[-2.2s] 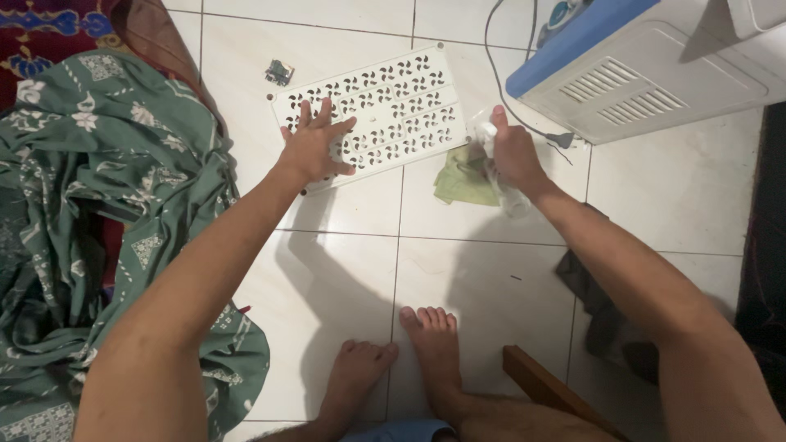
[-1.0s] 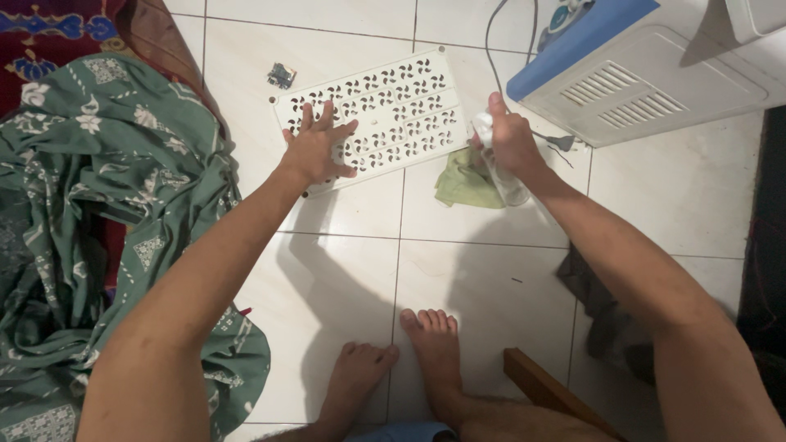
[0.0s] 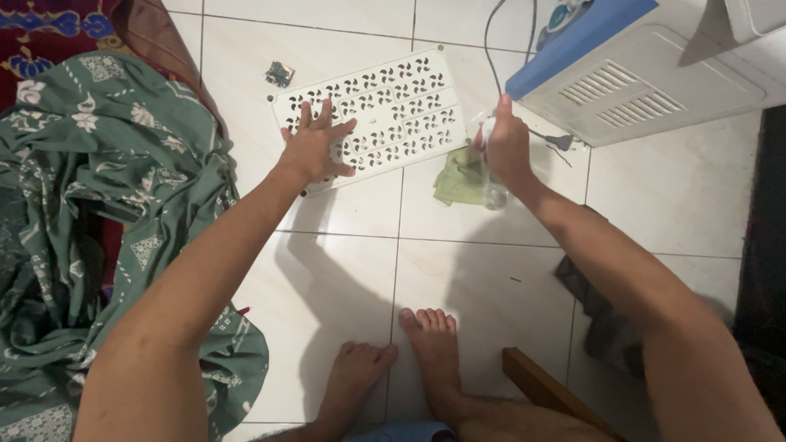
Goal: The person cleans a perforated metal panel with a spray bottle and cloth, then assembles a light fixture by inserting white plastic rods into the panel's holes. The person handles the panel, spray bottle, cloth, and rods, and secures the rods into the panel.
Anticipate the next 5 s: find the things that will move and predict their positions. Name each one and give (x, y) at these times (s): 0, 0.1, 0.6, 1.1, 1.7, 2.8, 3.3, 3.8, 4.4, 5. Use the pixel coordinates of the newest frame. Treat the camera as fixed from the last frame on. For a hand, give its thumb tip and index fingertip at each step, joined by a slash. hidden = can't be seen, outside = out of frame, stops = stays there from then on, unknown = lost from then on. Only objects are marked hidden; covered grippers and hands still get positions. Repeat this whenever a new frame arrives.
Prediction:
clear spray bottle with white trigger: (493, 165) (493, 164) (497, 147) (466, 116) (468, 173) (425, 151) (424, 153) (407, 149) (415, 151) (433, 153)
left hand: (349, 180)/(355, 124) (349, 180)/(355, 124) (349, 178)/(354, 121) (455, 159)/(448, 115) (434, 227)/(451, 199) (395, 181)/(392, 150) (396, 187)/(393, 158) (394, 174)/(391, 143) (405, 170)/(406, 138) (416, 183)/(416, 140)
right hand: (507, 97)/(478, 138) (497, 100)/(476, 143) (521, 67)/(486, 110) (491, 62)/(486, 63) (587, 92)/(491, 141) (430, 145)/(435, 140) (430, 160)/(428, 137) (504, 107)/(505, 88) (477, 112)/(486, 109) (462, 165)/(462, 136)

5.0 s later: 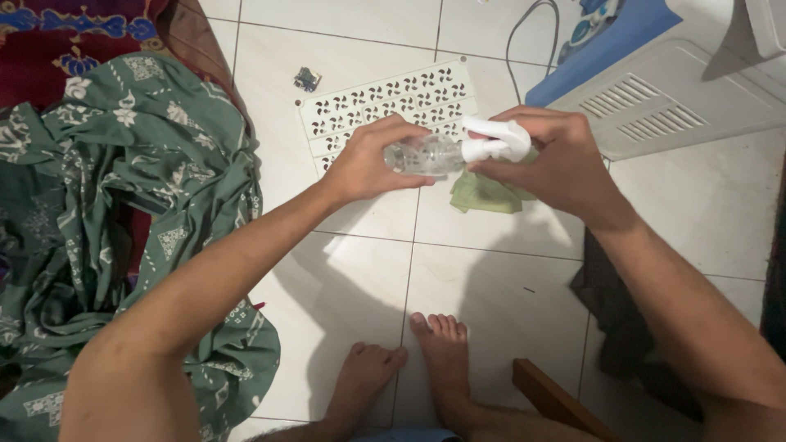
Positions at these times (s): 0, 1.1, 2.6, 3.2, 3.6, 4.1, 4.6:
clear spray bottle with white trigger: (446, 153) (443, 152) (443, 151) (449, 158) (473, 188) (509, 180) (478, 209)
left hand: (428, 183)/(430, 139) (422, 183)/(425, 138) (423, 184)/(420, 144) (442, 196)/(433, 156) (474, 237)/(460, 165) (380, 172)/(357, 119) (376, 173)/(356, 125)
right hand: (475, 167)/(476, 137) (461, 153)/(496, 81) (462, 172)/(490, 89) (471, 147)/(502, 106) (490, 146)/(471, 129) (524, 159)/(496, 144) (487, 190)/(473, 179)

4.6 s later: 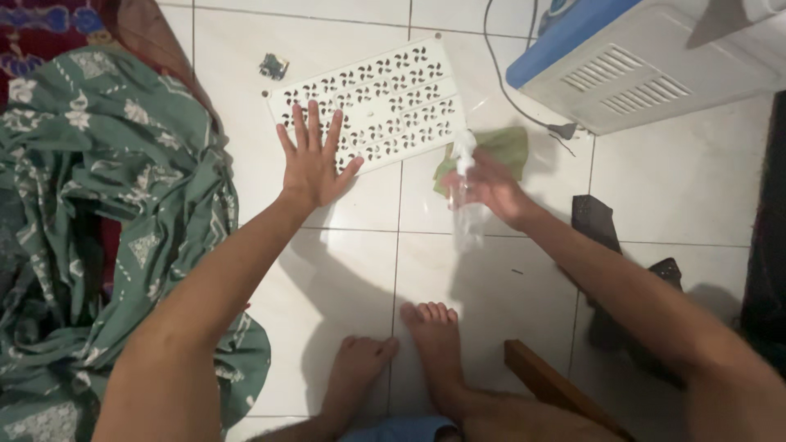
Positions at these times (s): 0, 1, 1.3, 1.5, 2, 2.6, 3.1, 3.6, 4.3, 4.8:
clear spray bottle with white trigger: (467, 190) (479, 189) (490, 190) (501, 185) (504, 186) (521, 159) (503, 168) (503, 165) (512, 165) (506, 172)
right hand: (474, 171)/(460, 160) (472, 176)/(458, 160) (482, 156)/(471, 150) (485, 150)/(476, 158) (477, 153)/(486, 168) (518, 128)/(510, 124) (505, 122)/(485, 147) (495, 112)/(496, 135) (481, 134)/(504, 152) (494, 115)/(496, 147)

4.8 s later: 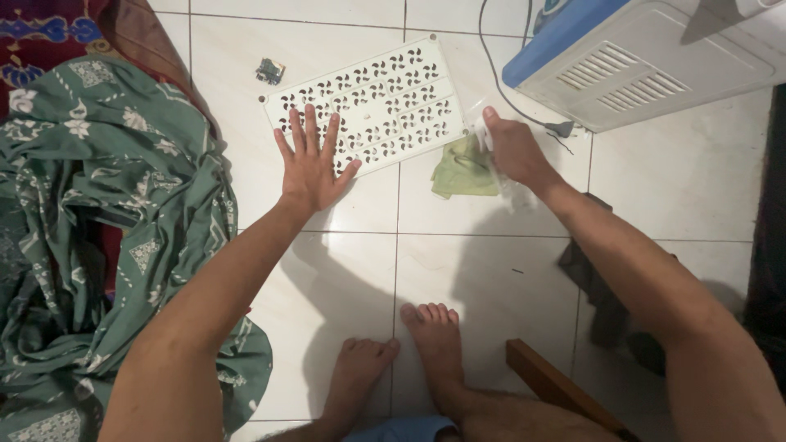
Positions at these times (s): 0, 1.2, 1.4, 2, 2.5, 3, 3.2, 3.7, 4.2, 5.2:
white perforated panel: (366, 115) (366, 115) (366, 115) (366, 115) (353, 115) (341, 113) (341, 107) (341, 106) (343, 96) (344, 99)
clear spray bottle with white trigger: (504, 167) (497, 160) (507, 150) (504, 102) (494, 77) stops
light green cloth: (467, 168) (467, 168) (467, 168) (467, 168) (493, 141) (415, 52) (414, 29) (431, 152) (412, 27) (421, 54)
right hand: (490, 111)/(492, 143) (517, 84)/(480, 136) (498, 102)/(485, 125) (498, 97)/(534, 66) (462, 172)/(460, 146) (430, 89)/(412, 64) (429, 66)/(401, 33) (445, 189)/(428, 172) (431, 60)/(407, 29) (438, 97)/(424, 58)

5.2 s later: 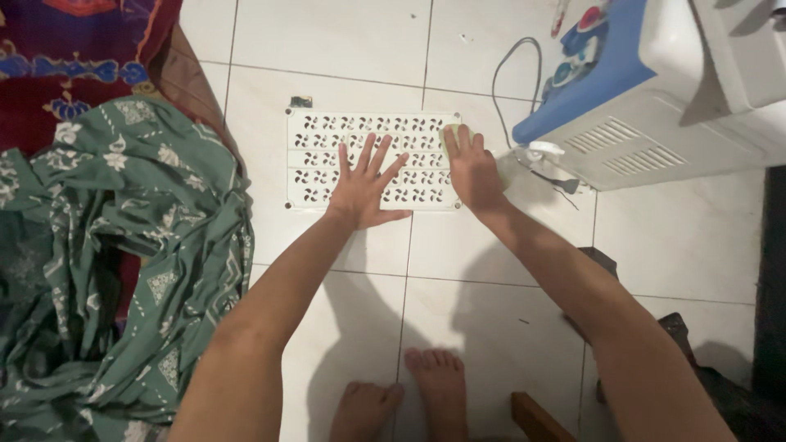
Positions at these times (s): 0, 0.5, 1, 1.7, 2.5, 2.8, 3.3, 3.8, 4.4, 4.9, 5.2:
light green cloth: (456, 138) (455, 148) (466, 219) (453, 126) (435, 173) (426, 200) (451, 166) (470, 191) (473, 234) (460, 255) (456, 165)
left hand: (408, 214)/(403, 152) (412, 215)/(405, 154) (413, 216)/(405, 154) (416, 216)/(408, 153) (416, 213)/(409, 151) (414, 214)/(409, 150) (418, 213)/(408, 149) (421, 209)/(407, 149) (393, 221)/(410, 170) (384, 204)/(390, 164) (400, 236)/(393, 163)
right hand: (460, 159)/(449, 124) (456, 166)/(450, 139) (455, 221)/(454, 206) (449, 148)/(447, 114) (428, 186)/(422, 163) (436, 202)/(422, 187) (459, 181)/(450, 158) (475, 201)/(465, 179) (474, 235)/(466, 215) (457, 246)/(450, 232) (451, 176)/(449, 150)

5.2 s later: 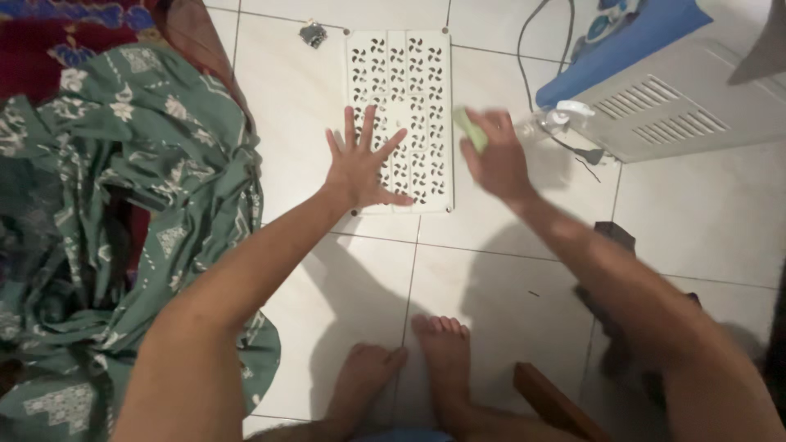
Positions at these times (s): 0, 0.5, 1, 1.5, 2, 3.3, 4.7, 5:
white perforated panel: (399, 122) (407, 128) (404, 124) (405, 129) (405, 128) (414, 104) (419, 109) (420, 109)
light green cloth: (470, 129) (450, 113) (439, 177) (424, 111) (422, 172) (442, 67) (401, 114) (398, 86)
left hand: (410, 206)/(406, 127) (411, 216)/(384, 120) (406, 215)/(384, 120) (407, 219)/(385, 126) (407, 220)/(387, 124) (401, 207)/(366, 122) stops
right hand: (467, 142)/(467, 113) (450, 145)/(430, 113) (442, 187)/(425, 168) (419, 141)/(404, 117) (422, 180)/(417, 170) (434, 90)/(415, 53) (412, 128)/(397, 105) (402, 117)/(379, 84)

